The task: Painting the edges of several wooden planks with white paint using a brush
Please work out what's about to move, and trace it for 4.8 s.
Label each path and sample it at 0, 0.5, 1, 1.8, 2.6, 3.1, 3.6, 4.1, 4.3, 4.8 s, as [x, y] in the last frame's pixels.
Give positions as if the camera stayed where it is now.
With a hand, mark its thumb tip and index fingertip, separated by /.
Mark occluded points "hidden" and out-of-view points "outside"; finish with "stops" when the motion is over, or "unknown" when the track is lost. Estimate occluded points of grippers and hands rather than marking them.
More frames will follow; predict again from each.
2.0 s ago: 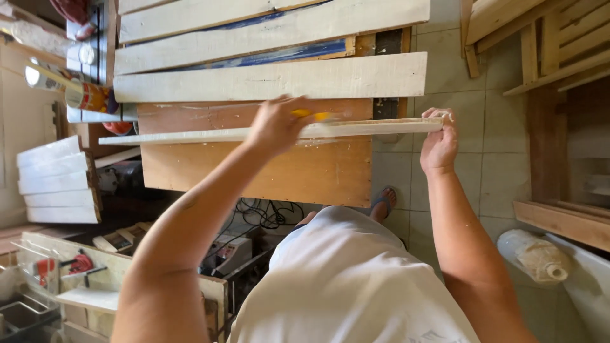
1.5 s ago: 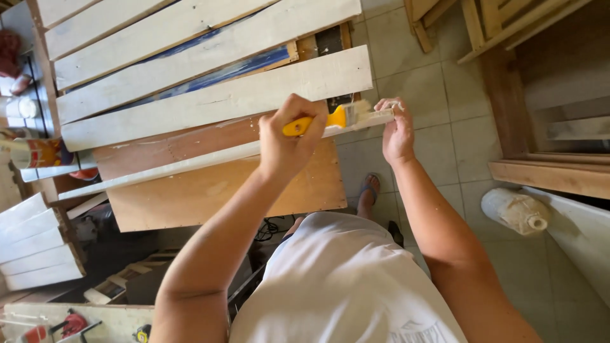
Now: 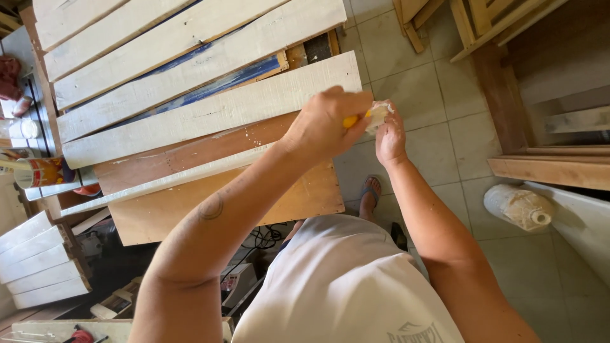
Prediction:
yellow-handled paintbrush: [362, 117] [304, 127] [307, 136] [243, 150] [205, 160] [214, 155] [245, 152] [223, 160] [245, 154] [270, 151]
left hand: [359, 116]/[354, 121] [310, 131]/[313, 125] [299, 141]/[296, 143] [234, 159]/[229, 156] [201, 156]/[195, 156] [212, 153]/[205, 151] [240, 160]/[232, 160] [221, 166]/[213, 164] [243, 161]/[236, 163] [270, 156]/[264, 158]

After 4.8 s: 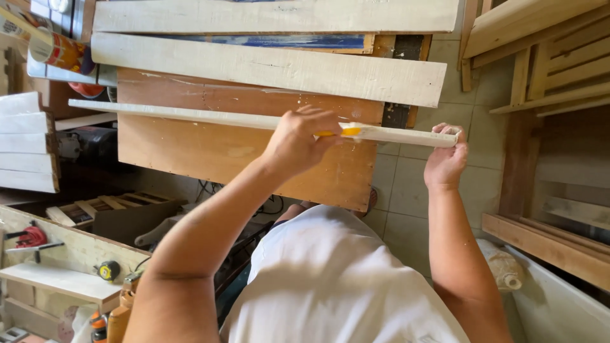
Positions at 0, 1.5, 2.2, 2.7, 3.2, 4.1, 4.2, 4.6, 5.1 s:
yellow-handled paintbrush: [345, 131] [332, 137] [448, 138] [457, 130] [373, 124] [258, 116] [238, 114] [129, 105] [46, 100]
long white wooden plank: [265, 122] [257, 119] [263, 120] [273, 125] [274, 122] [265, 125] [261, 124] [230, 114] [217, 101]
left hand: [341, 137]/[337, 137] [325, 152]/[324, 161] [436, 143]/[428, 152] [452, 125]/[443, 131] [448, 132]/[444, 137] [248, 110]/[247, 112] [228, 108]/[226, 110] [121, 100]/[112, 105] [39, 103]/[33, 109]
right hand: [458, 137]/[447, 139] [455, 135]/[441, 137] [445, 137]/[433, 134] [445, 135]/[433, 126] [447, 134]/[434, 132] [464, 134]/[457, 128] [466, 133]/[457, 126] [452, 121]/[454, 125] [479, 133]/[465, 116]

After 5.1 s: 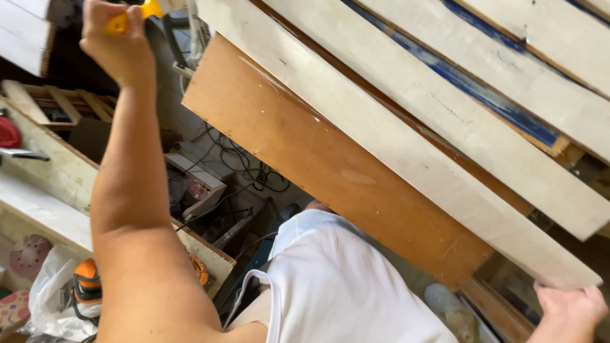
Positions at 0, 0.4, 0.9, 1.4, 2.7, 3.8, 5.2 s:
yellow-handled paintbrush: [148, 10] [199, 66] [329, 143] [171, 22] [544, 276] [553, 298] [584, 287]
left hand: [134, 9]/[128, 17] [187, 60]/[179, 63] [326, 149]/[323, 151] [168, 22]/[165, 21] [533, 289]/[528, 290] [560, 296]/[555, 301] [575, 275]/[571, 285]
right hand: [590, 281]/[578, 253] [569, 276]/[551, 257] [576, 273]/[559, 256] [579, 274]/[569, 260] [593, 287]/[559, 256] [589, 296]/[555, 264] [592, 300]/[554, 263]

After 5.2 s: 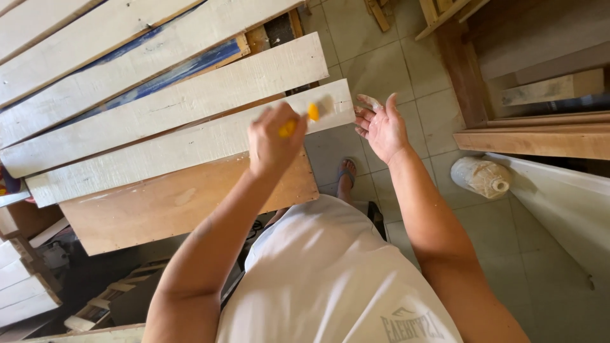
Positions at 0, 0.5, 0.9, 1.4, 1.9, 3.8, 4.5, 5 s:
yellow-handled paintbrush: [308, 114] [210, 174] [192, 175] [167, 187] [176, 183] outside outside outside
left hand: [292, 114]/[290, 126] [192, 175]/[187, 181] [162, 182]/[163, 191] [142, 193]/[145, 199] [158, 191]/[163, 190] outside outside outside
right hand: [397, 93]/[358, 95] [391, 110]/[371, 111] [364, 139]/[353, 139] [344, 166]/[300, 144] [363, 159]/[346, 156] unknown

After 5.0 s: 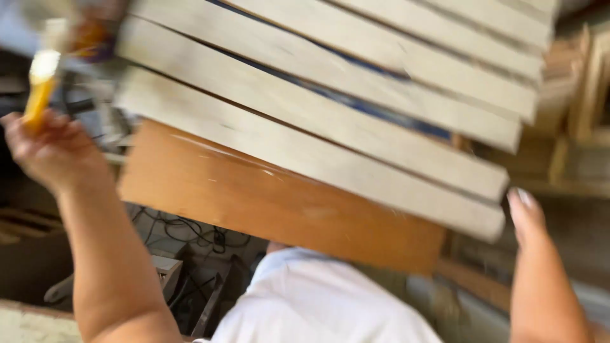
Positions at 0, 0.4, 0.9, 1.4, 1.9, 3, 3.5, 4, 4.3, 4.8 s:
yellow-handled paintbrush: [42, 84] [248, 165] [409, 199] [458, 181] [498, 194] [558, 215] [519, 204] [381, 150] [458, 184] [439, 174]
long white wooden plank: [315, 112] [315, 112] [317, 115] [310, 109] [308, 110] [310, 110] [308, 108] [309, 106] [329, 111] [329, 109]
left hand: [10, 120]/[35, 121] [226, 187]/[229, 189] [397, 210]/[391, 205] [451, 192]/[452, 188] [496, 206]/[497, 203] [553, 227]/[558, 226] [512, 216]/[517, 215] [370, 168]/[388, 161] [438, 200]/[458, 201] [425, 194]/[442, 186]
right hand: [513, 190]/[515, 189] [502, 179]/[495, 186] [492, 172]/[484, 175] [481, 172]/[476, 174] [476, 171]/[471, 175] [475, 170]/[471, 174] [476, 169]/[470, 173] [485, 169]/[481, 173] [494, 176]/[498, 177] [495, 177]/[498, 177]

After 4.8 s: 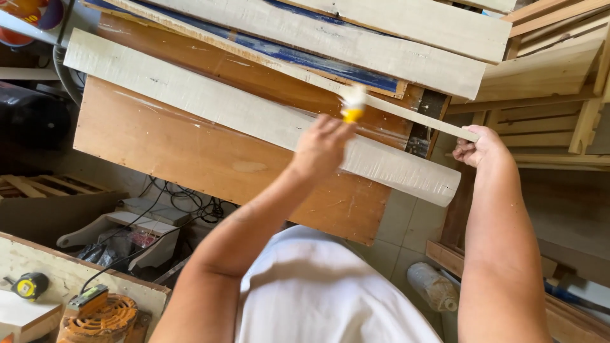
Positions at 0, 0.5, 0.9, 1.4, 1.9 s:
yellow-handled paintbrush: [352, 113] [276, 89] [311, 100] [315, 111] [191, 47]
long white wooden plank: [274, 64] [276, 65] [274, 64] [283, 65] [287, 66]
left hand: [337, 136]/[356, 127] [270, 95]/[269, 107] [302, 101]/[301, 110] [313, 116]/[304, 128] [192, 62]/[196, 66]

